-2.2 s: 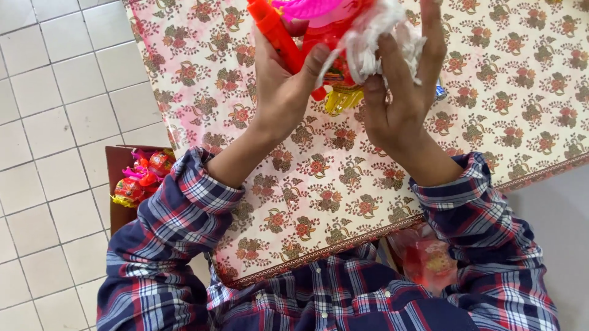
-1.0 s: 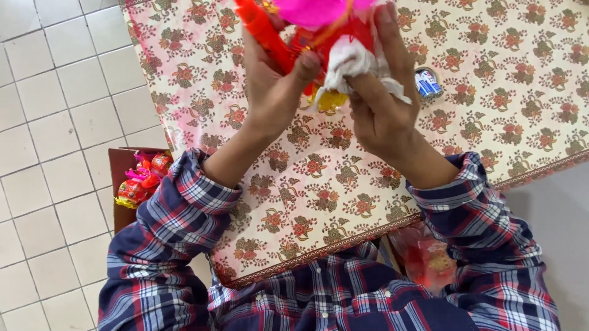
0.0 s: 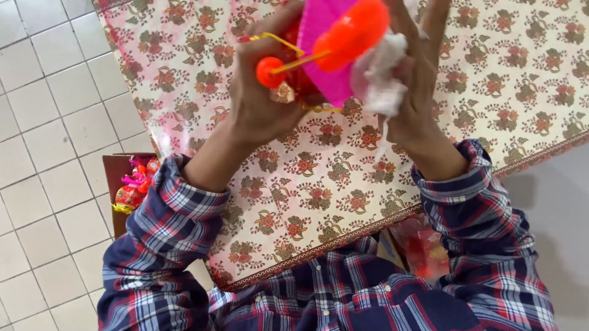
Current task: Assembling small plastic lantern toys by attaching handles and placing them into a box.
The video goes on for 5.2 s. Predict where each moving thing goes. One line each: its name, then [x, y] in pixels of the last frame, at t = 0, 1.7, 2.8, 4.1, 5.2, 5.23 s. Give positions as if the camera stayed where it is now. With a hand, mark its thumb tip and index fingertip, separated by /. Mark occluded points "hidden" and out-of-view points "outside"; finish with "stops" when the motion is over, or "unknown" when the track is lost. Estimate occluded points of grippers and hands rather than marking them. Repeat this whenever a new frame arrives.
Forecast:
red toy lantern with pink roof: [318, 57] [331, 63] [347, 77] [369, 107] stops
white wiping cloth: [385, 75] hidden [419, 49] [438, 43] [379, 67] [381, 57]
left hand: [341, 95]/[291, 41] [332, 96]/[297, 78] [332, 115]/[314, 83] [353, 138]/[346, 110] [352, 132]/[348, 109] [351, 133]/[348, 109]

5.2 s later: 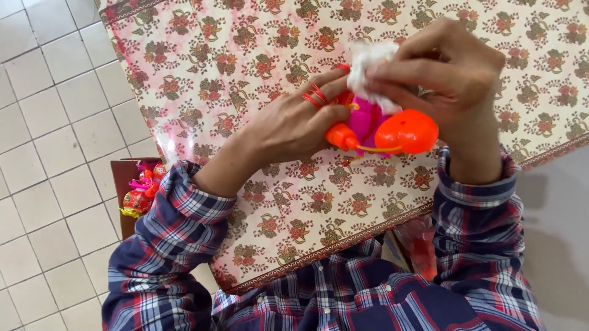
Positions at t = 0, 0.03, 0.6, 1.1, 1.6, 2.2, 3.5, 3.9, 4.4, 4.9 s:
red toy lantern with pink roof: [364, 115] [364, 113] [320, 54] [322, 54] [318, 47] [319, 44] [365, 122] [368, 123] [332, 60] [318, 60]
white wiping cloth: [374, 72] [376, 61] [355, 82] [379, 75] [366, 81] [341, 82] [371, 85] [366, 85] [437, 24] [355, 76]
left hand: [350, 135]/[346, 113] [349, 136]/[346, 113] [339, 95]/[289, 54] [337, 88]/[292, 52] [335, 77]/[293, 48] [327, 67]/[302, 61] [343, 127]/[347, 111] [342, 126]/[347, 117] [337, 101]/[324, 71] [324, 74]/[280, 39]
right hand: [362, 80]/[379, 67] [365, 71]/[384, 59] [355, 69]/[363, 52] [372, 63]/[393, 61] [369, 61]/[382, 58] [336, 86]/[342, 76] [361, 85]/[373, 68] [358, 82]/[367, 70] outside [364, 67]/[378, 59]

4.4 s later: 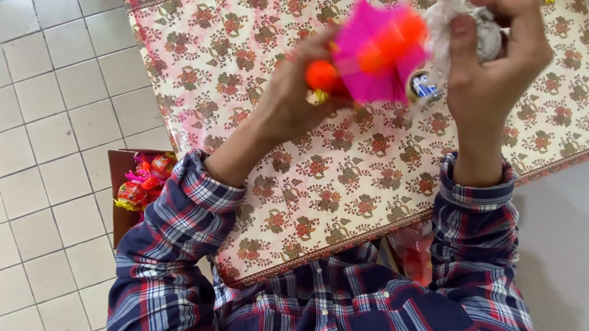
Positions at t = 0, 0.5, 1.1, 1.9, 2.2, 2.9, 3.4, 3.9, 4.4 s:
red toy lantern with pink roof: [359, 63] [343, 61] [334, 48] [334, 46] [338, 49] [356, 77] [323, 32] [349, 50] [375, 36]
white wiping cloth: [460, 37] [382, 78] [380, 63] [380, 69] [373, 72] [402, 76] [364, 61] hidden hidden
left hand: [359, 102]/[350, 72] [347, 75]/[309, 39] [318, 49]/[296, 35] [307, 41]/[311, 39] [312, 43]/[310, 46] [327, 73]/[325, 47] [282, 23]/[287, 9] [294, 37]/[311, 7] [275, 17]/[283, 2]
right hand: [461, 13]/[474, 5] [390, 70]/[404, 65] [383, 66]/[393, 58] [373, 72]/[387, 64] [368, 79]/[381, 70] [411, 45]/[412, 43] [382, 52]/[386, 50] [345, 86]/[377, 19] [362, 78]/[445, 5]

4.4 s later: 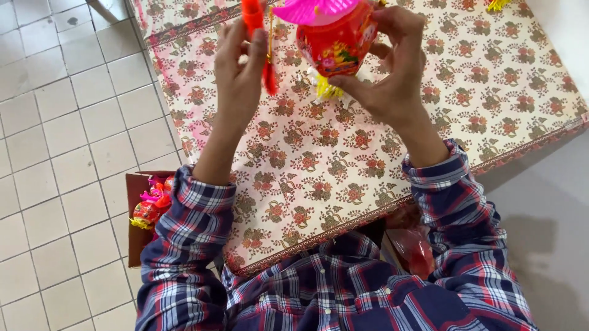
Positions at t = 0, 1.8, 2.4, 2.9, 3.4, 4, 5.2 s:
red toy lantern with pink roof: [333, 39] outside [436, 0] stops
cardboard box of toy lanterns: [150, 211] [150, 211] [150, 211] [150, 211] [150, 211] [137, 231] hidden
left hand: [262, 34]/[268, 24] outside outside [127, 166]/[116, 171] [82, 275]/[83, 278] [161, 268]/[158, 270] unknown
right hand: [331, 73]/[379, 12] outside outside unknown

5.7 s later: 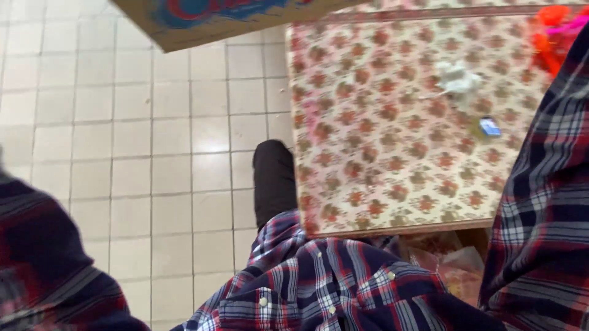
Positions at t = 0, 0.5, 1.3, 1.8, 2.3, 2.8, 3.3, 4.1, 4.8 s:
cardboard box of toy lanterns: hidden [388, 4] [553, 53] [545, 147] [423, 116] [370, 69] [361, 57] [405, 58] [395, 66]
red toy lantern with pink roof: hidden hidden hidden outside [471, 62] [388, 27] [388, 33] [430, 36] [431, 51]

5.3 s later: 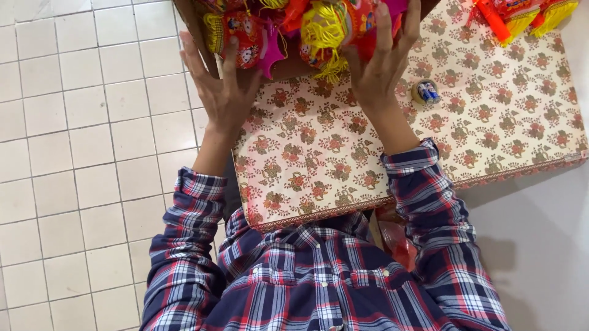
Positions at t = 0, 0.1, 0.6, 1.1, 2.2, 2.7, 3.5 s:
cardboard box of toy lanterns: [299, 37] [301, 37] [293, 32] [292, 29] [285, 33] stops
red toy lantern with pink roof: [354, 20] [356, 23] [346, 15] [344, 12] [343, 49] [319, 89] [325, 104]
left hand: [263, 60]/[233, 40] [272, 65]/[233, 36] [271, 47]/[236, 15] [331, 56]/[294, 14] [344, 82]/[328, 46] [308, 117]/[307, 87] [310, 137]/[305, 98]
right hand: [347, 39]/[383, 14] [354, 43]/[388, 19] [350, 14]/outside [338, 24]/outside [346, 72]/[390, 21] [345, 97]/[359, 68] [380, 81]/[393, 56]

